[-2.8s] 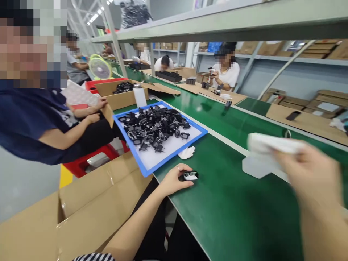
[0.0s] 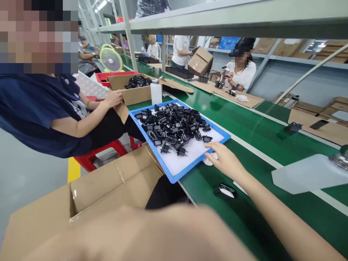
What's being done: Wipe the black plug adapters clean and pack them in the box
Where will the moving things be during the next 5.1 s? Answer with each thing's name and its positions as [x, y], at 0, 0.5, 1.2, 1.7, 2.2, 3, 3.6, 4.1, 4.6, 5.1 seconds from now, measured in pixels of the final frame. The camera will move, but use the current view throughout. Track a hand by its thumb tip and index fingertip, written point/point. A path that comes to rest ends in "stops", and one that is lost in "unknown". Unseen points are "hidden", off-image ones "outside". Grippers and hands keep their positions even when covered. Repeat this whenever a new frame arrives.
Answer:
black two-pin plug cap: hidden hidden [234, 158] [246, 184] [234, 189] [244, 186] [231, 189] stops
right hand: [208, 152]/[204, 147] [184, 140]/[181, 141] [239, 160]/[234, 148] [248, 188]/[241, 174] [239, 193]/[232, 188] [244, 188]/[249, 194] [233, 192]/[241, 199] [234, 192]/[240, 199] [231, 191]/[241, 199] [231, 190]/[236, 197]

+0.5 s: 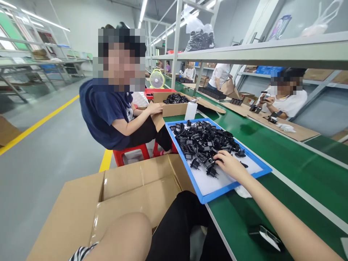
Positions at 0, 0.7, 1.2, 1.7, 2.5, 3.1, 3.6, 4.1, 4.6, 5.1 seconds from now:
black adapter housing: [270, 239] [270, 239] [264, 234] [265, 237] [269, 238] [267, 237] [268, 238] [269, 239] [271, 238] [263, 231]
black two-pin plug cap: hidden [287, 198] [304, 237] [283, 238] [300, 240] [278, 237] [277, 237] [278, 237] [279, 237] [273, 231]
right hand: [218, 160]/[214, 160] [297, 203]/[288, 186] [309, 245]/[296, 222] [290, 247]/[280, 236] [301, 243]/[307, 254] [283, 242]/[294, 257] [283, 243]/[293, 256] [277, 239]/[294, 257] [278, 238]/[286, 251] [275, 236]/[281, 246]

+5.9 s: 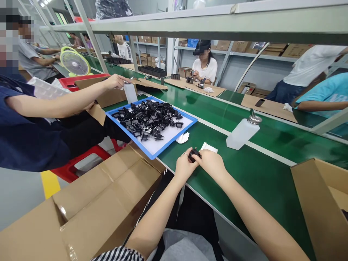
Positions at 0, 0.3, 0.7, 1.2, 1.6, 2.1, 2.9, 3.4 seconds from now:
black adapter housing: [193, 157] [193, 156] [194, 157] [194, 156] [193, 157] [193, 157] [193, 157] [188, 149]
black two-pin plug cap: [196, 153] [196, 153] [197, 153] [197, 153] [196, 153] [196, 153] [196, 153] [194, 145]
left hand: [198, 160]/[192, 148] [199, 159]/[193, 148] [200, 159]/[191, 148] [200, 159]/[193, 149] [200, 159]/[193, 149] [201, 159]/[192, 149] [198, 160]/[193, 149] [191, 154]/[190, 147]
right hand: [194, 154]/[200, 158] [194, 154]/[196, 156] [195, 154]/[195, 157] [196, 153]/[196, 155] [194, 154]/[197, 158] [194, 154]/[196, 157] [194, 154]/[194, 154] [194, 146]/[190, 143]

